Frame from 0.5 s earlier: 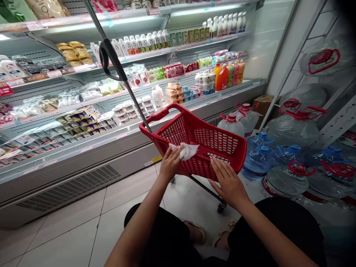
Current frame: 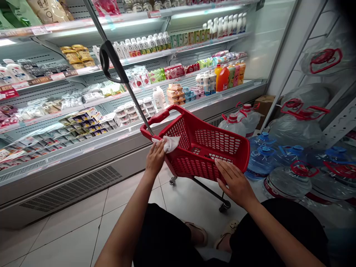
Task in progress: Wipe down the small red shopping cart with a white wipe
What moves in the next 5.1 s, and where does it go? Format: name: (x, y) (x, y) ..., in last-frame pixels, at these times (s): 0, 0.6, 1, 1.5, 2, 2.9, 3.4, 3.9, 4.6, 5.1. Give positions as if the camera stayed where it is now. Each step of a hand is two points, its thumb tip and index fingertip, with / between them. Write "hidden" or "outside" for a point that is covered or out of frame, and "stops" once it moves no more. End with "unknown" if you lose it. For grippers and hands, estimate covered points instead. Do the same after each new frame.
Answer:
small red shopping cart: (197, 147) (199, 143) (202, 141) (203, 143) (201, 142) (201, 145) (196, 143) (195, 143) (191, 142) (186, 147)
white wipe: (170, 144) (203, 152) (209, 154) (192, 142) (223, 161) (219, 175) (220, 175) (235, 159) (223, 161) (201, 174)
left hand: (163, 151)/(168, 143) (200, 160)/(203, 152) (189, 149)/(188, 136) (184, 152)/(187, 139) (183, 156)/(185, 140) (194, 162)/(196, 146) (198, 162)/(198, 147) (194, 158)/(187, 145) (184, 164)/(184, 151) (187, 170)/(181, 157)
right hand: (219, 177)/(216, 161) (210, 174)/(211, 156) (210, 169)/(211, 153) (190, 154)/(188, 142) (226, 170)/(227, 156) (232, 183)/(220, 167) (231, 183)/(217, 169) (246, 172)/(231, 160) (230, 167)/(217, 160) (215, 180)/(200, 175)

